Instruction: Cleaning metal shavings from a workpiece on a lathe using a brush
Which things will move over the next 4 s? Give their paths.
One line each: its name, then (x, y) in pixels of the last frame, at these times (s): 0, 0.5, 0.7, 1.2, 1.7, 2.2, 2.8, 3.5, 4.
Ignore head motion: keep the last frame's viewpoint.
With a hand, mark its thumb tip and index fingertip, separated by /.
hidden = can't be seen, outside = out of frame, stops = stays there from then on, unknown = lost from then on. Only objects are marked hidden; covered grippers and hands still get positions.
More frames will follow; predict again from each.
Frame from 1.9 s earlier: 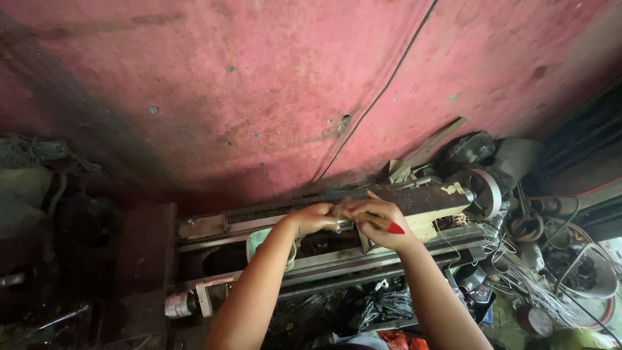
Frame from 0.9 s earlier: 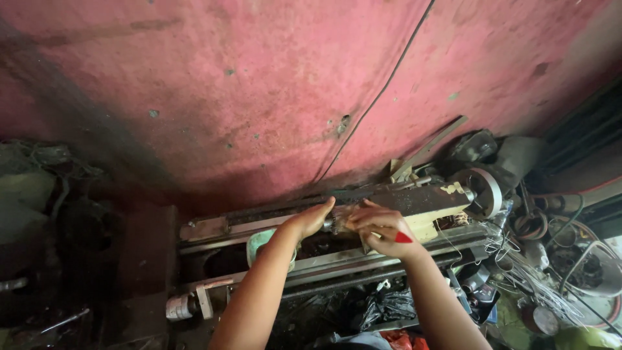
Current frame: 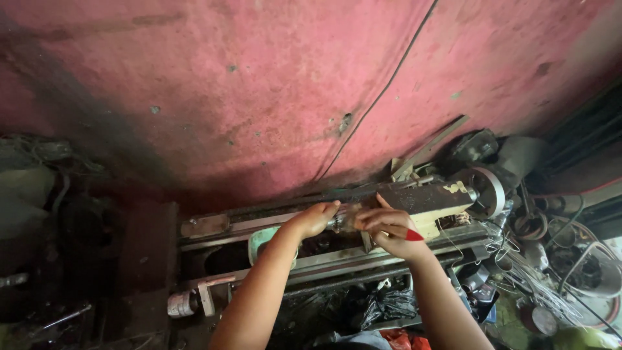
wooden paintbrush with red-tipped handle: (384, 227) (380, 225) (378, 230) (379, 232) (382, 231) (386, 229) (381, 221) (376, 219) (373, 220)
left hand: (340, 202)/(342, 220) (341, 203)/(342, 218) (340, 202)/(341, 217) (339, 202)/(342, 213) (339, 200)/(342, 209) (347, 210)/(343, 217) (352, 234)/(347, 216) (361, 233)/(351, 219) (353, 234)/(344, 216)
right hand: (371, 229)/(366, 232) (367, 227)/(363, 228) (363, 235)/(363, 241) (365, 233)/(365, 240) (367, 233)/(367, 237) (370, 232)/(369, 232) (363, 224)/(360, 222) (361, 223)/(359, 221) (361, 223)/(354, 220)

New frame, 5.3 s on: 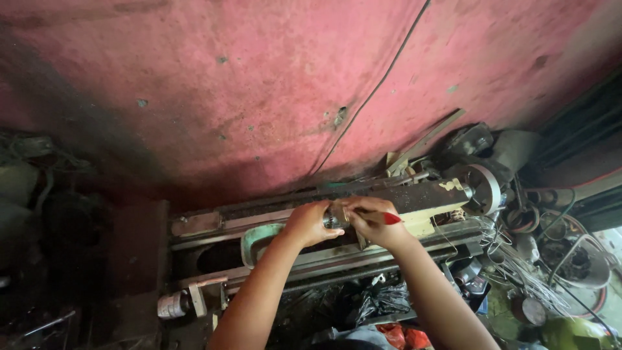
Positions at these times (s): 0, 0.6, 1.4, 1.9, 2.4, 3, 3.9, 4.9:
wooden paintbrush with red-tipped handle: (367, 215) (362, 224) (384, 226) (381, 220) (387, 226) (374, 238) (376, 216) (370, 217)
steel drill chuck: (330, 220) (328, 218) (343, 218) (335, 220) stops
left hand: (340, 234)/(333, 211) (341, 235)/(335, 208) (344, 228)/(343, 215) (358, 262)/(348, 256) (321, 217)/(318, 200) (343, 234)/(329, 214) (342, 233)/(330, 213) (343, 232)/(333, 211)
right hand: (343, 212)/(344, 210) (338, 228)/(333, 220) (362, 229)/(362, 225) (359, 225)/(357, 218) (369, 221)/(368, 220) (356, 228)/(351, 227) (359, 216)/(355, 214) (349, 217)/(345, 211)

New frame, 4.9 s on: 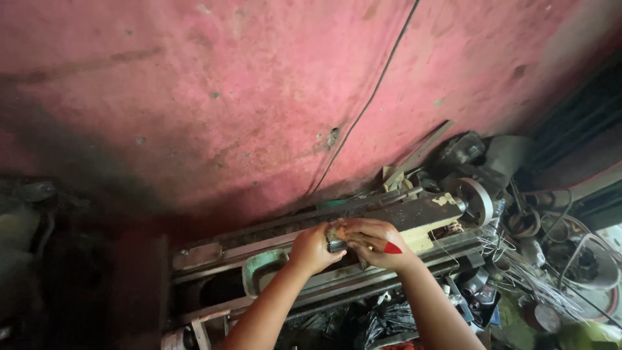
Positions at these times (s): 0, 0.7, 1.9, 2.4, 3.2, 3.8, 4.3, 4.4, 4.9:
right hand: (345, 241)/(341, 235) (361, 247)/(354, 247) (357, 244)/(348, 242) (361, 244)/(348, 244) (360, 242)/(352, 244) (362, 243)/(355, 243) (363, 243)/(357, 244) (362, 241)/(355, 242) (360, 238)/(356, 241)

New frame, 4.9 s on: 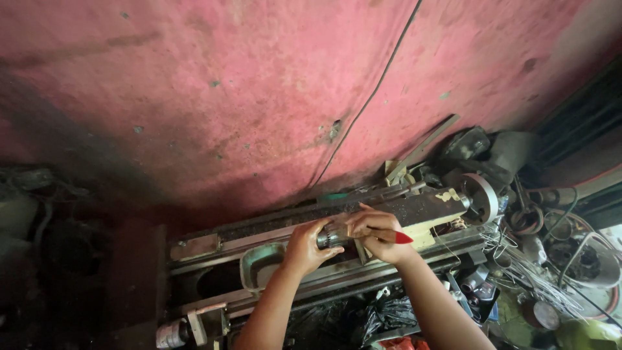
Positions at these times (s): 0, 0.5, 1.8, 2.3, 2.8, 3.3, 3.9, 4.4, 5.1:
wooden paintbrush with red-tipped handle: (374, 232) (379, 234) (358, 268) (358, 279) (363, 268) (371, 270) (355, 269) (357, 281) (353, 279)
right hand: (359, 233)/(355, 235) (364, 234)/(357, 239) (347, 263)/(341, 254) (347, 271)/(344, 259) (349, 261)/(348, 249) (355, 259)/(354, 248) (343, 264)/(337, 254) (345, 275)/(343, 266) (338, 272)/(332, 271)

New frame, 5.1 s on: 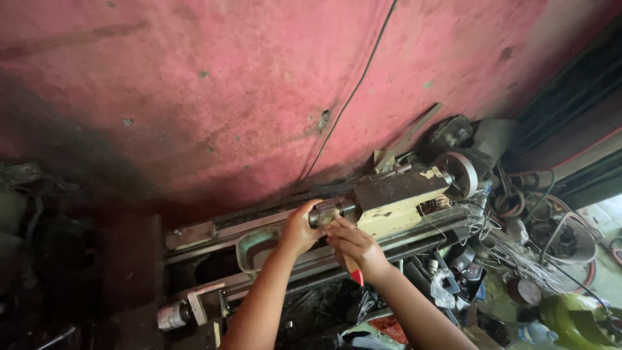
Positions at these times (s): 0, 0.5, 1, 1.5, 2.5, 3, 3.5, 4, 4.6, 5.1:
wooden paintbrush with red-tipped handle: (345, 249) (348, 238) (350, 238) (349, 243) (356, 239) (352, 228) (358, 242) (350, 248) (345, 254) (346, 248)
left hand: (333, 230)/(324, 201) (328, 233)/(323, 205) (336, 233)/(326, 206) (330, 229)/(319, 210) (327, 229)/(322, 207) (326, 224)/(320, 210) (328, 228)/(323, 203) (327, 227)/(322, 203) (317, 227)/(322, 204) (326, 225)/(321, 204)
right hand: (331, 244)/(326, 243) (336, 235)/(331, 233) (338, 235)/(331, 233) (338, 241)/(331, 237) (348, 232)/(338, 226) (344, 227)/(337, 218) (342, 240)/(340, 234) (336, 242)/(333, 238) (336, 252)/(327, 247) (336, 246)/(331, 236)

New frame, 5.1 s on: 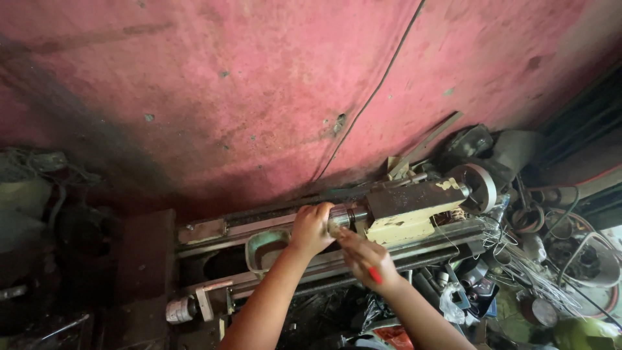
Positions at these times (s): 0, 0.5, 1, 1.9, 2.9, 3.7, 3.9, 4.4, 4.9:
wooden paintbrush with red-tipped handle: (357, 255) (374, 245) (379, 242) (357, 237) (359, 251) (377, 242) (378, 242) (364, 236) (372, 255)
left hand: (337, 230)/(334, 209) (340, 234)/(331, 208) (341, 235)/(336, 208) (333, 229)/(337, 209) (338, 214)/(343, 213) (335, 233)/(344, 217) (336, 232)/(344, 223) (339, 264)/(334, 259) (334, 241)/(321, 202)
right hand: (346, 252)/(342, 242) (359, 243)/(360, 233) (363, 236)/(367, 238) (341, 234)/(341, 228) (350, 248)/(344, 238) (366, 235)/(363, 228) (365, 235)/(364, 229) (351, 233)/(347, 223) (362, 250)/(351, 240)

